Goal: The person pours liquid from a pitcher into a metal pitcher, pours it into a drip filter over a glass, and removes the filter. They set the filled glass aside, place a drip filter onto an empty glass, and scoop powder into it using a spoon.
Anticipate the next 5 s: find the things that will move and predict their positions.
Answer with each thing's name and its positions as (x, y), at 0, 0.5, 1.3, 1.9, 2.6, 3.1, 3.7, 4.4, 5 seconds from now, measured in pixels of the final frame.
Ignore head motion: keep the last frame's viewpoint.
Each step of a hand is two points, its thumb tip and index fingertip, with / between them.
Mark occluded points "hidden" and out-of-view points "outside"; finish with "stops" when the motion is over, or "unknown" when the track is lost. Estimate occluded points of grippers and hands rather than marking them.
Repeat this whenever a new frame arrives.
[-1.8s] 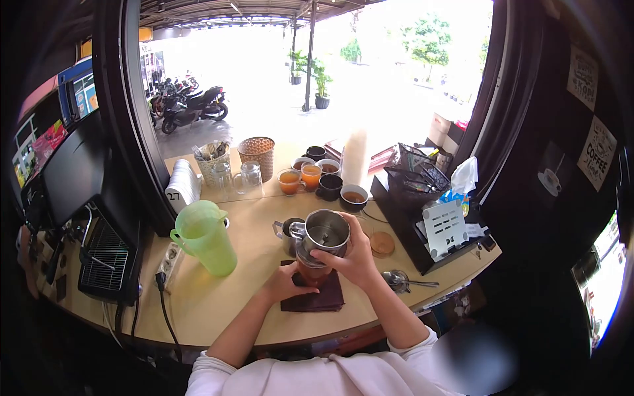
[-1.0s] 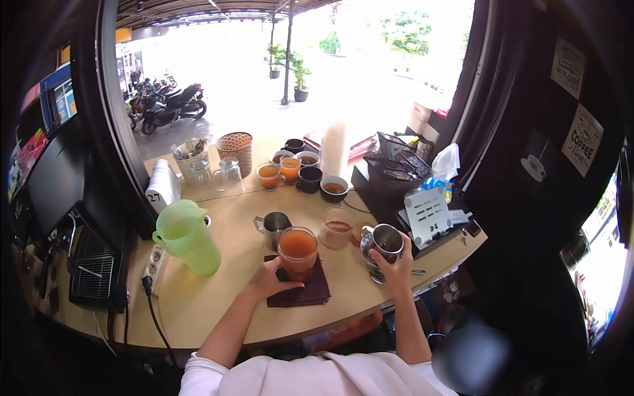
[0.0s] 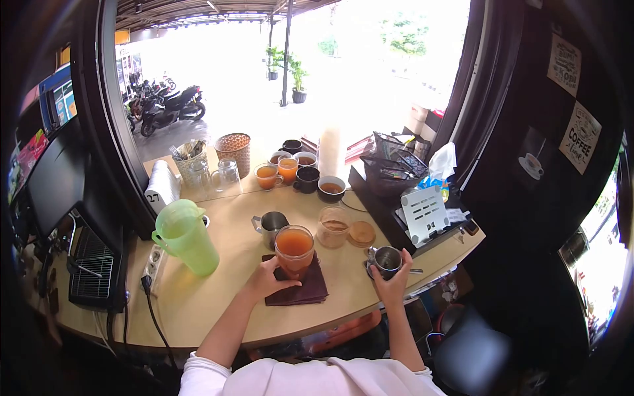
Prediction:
tall glass of orange tea: (294, 251) (295, 251) (295, 250) (295, 251) (286, 224) (263, 172) (248, 164) (249, 181) (251, 183)
left hand: (300, 284)/(292, 264) (298, 285)/(291, 267) (293, 282)/(292, 259) (293, 281)/(291, 260) (284, 262)/(281, 242) (266, 218)/(255, 195) (257, 198)/(242, 182) (260, 204)/(248, 198) (259, 205)/(247, 196)
right hand: (373, 268)/(405, 250) (376, 269)/(412, 254) (278, 270)/(306, 231) (278, 269)/(304, 234) (265, 249)/(292, 203) (241, 193)/(270, 151) (231, 180)/(252, 148) (238, 194)/(254, 167) (241, 192)/(256, 158)

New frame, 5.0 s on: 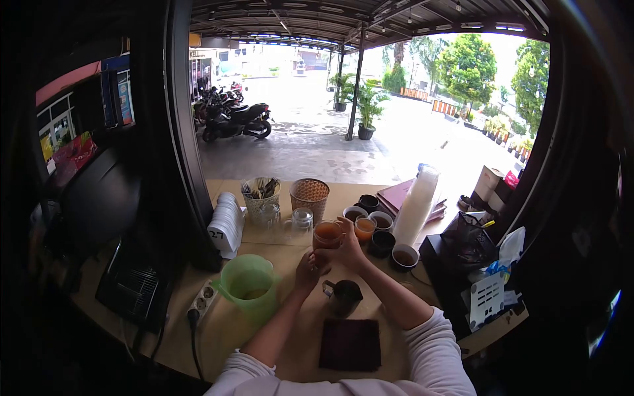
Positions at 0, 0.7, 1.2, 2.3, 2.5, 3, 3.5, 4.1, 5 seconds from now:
tall glass of orange tea: (327, 243) (323, 246) (320, 237) (319, 224) (319, 224) (319, 225) (316, 231) (320, 236) (352, 243)
left hand: (329, 264)/(318, 251) (314, 279)/(302, 264) (311, 287)/(299, 271) (309, 293)/(303, 279) (309, 293)/(303, 281) (308, 296)/(306, 285) (309, 298)/(309, 290) stops
right hand: (318, 253)/(339, 219) (317, 250)/(328, 220) (314, 238)/(323, 210) (313, 225)/(321, 200) (312, 225)/(321, 198) (313, 227)/(322, 200) (310, 232)/(319, 207) (315, 237)/(325, 211) (346, 246)/(360, 215)

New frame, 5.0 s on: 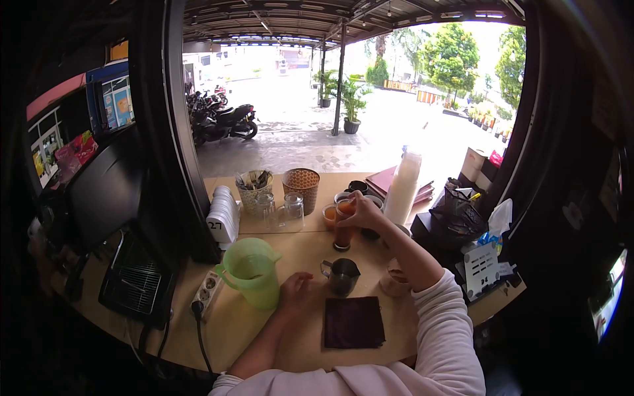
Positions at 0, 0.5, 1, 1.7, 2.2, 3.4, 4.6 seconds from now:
clear glass mug: (293, 208) (293, 208) (293, 208) (291, 209) (290, 203) (308, 219) (365, 319)
right hand: (340, 226)/(351, 197) (350, 223)/(362, 196) (349, 223)/(362, 198) (290, 215)/(287, 195) (286, 213)/(286, 195) (312, 230)/(314, 200) (359, 319)/(375, 298)

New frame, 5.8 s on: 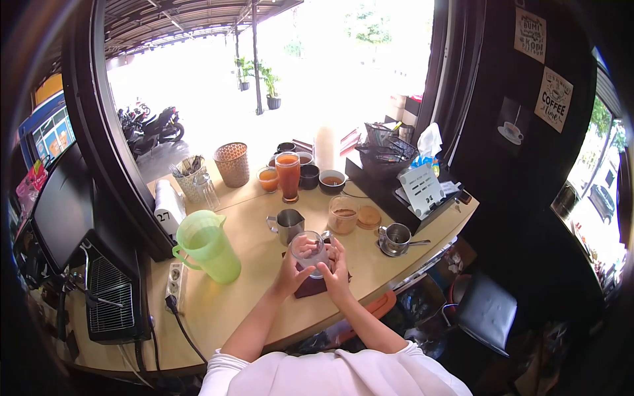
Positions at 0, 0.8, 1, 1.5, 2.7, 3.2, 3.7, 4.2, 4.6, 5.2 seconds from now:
metal drip filter: (396, 238) (396, 238) (396, 238) (397, 237) (323, 230) (314, 240) stops
clear glass mug: (309, 251) (313, 254) (312, 254) (313, 254) (311, 262) (311, 268) stops
left hand: (316, 268)/(304, 237) (321, 275)/(311, 243) (321, 275)/(311, 244) (322, 275)/(311, 244) (320, 277)/(311, 244) (319, 278)/(309, 245) (319, 276)/(310, 250) (316, 287)/(308, 245) (313, 266)/(298, 232) (295, 246)/(301, 232)
right hand: (317, 262)/(333, 241) (335, 258)/(353, 243) (384, 239)/(407, 227) (387, 243)/(416, 221) (313, 244)/(341, 204) (314, 248)/(339, 215) (316, 270)/(329, 248) (307, 275)/(328, 249) stops

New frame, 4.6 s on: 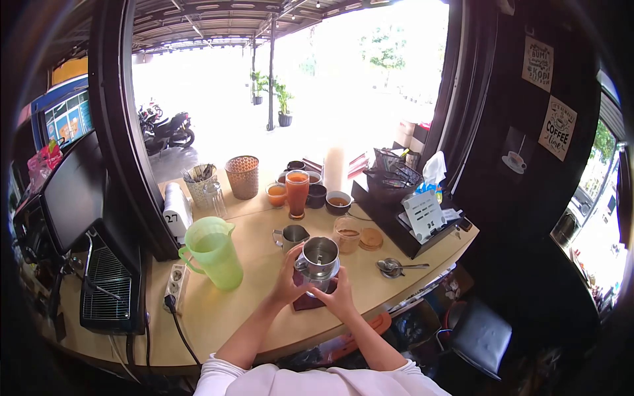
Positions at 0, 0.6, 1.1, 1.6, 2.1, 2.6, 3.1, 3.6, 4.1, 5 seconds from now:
metal spoon: (407, 266) (407, 266) (407, 266) (407, 266) (407, 266) (407, 266) (407, 266) (404, 263) (406, 267) (416, 255)
left hand: (316, 280)/(304, 247) (300, 259)/(306, 248) (298, 260)/(307, 251) (299, 262)/(305, 254) (298, 262)/(302, 252) (302, 263)/(303, 249) (301, 264)/(305, 254) (298, 269)/(305, 260) (297, 269)/(303, 265) (316, 284)/(308, 269)
right hand: (310, 288)/(331, 267) (312, 291)/(327, 268) (310, 293)/(326, 266) (312, 294)/(329, 266) (308, 293)/(330, 265) (312, 292)/(329, 265) (322, 291)/(333, 262) (412, 265)/(409, 256) (418, 270)/(420, 267) (435, 254)/(432, 254)

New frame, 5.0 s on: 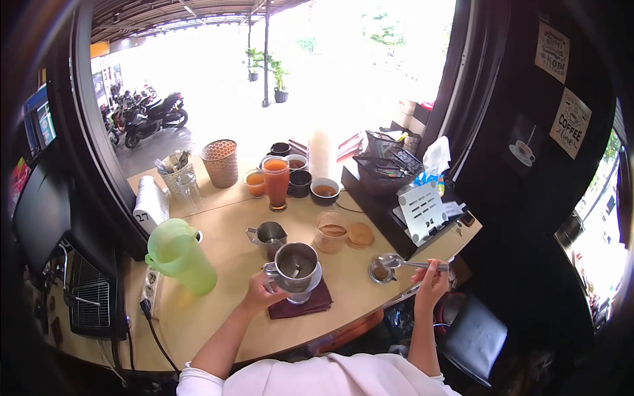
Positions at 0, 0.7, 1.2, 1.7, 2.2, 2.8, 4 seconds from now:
metal spoon: (410, 263) (398, 267) (403, 262) (347, 225) (336, 222) (340, 221) (343, 220)
left hand: (292, 294)/(284, 274) (296, 295)/(283, 287) (294, 292)/(282, 287) (293, 289)/(282, 282) (294, 292)/(283, 277) (294, 294)/(285, 274) (293, 293)/(285, 270)
right hand: (433, 262)/(429, 262) (411, 274)/(411, 270) (431, 264)/(424, 262) (361, 217)/(363, 220) (341, 211)/(349, 218) (346, 213)/(352, 217) (357, 210)/(354, 216)

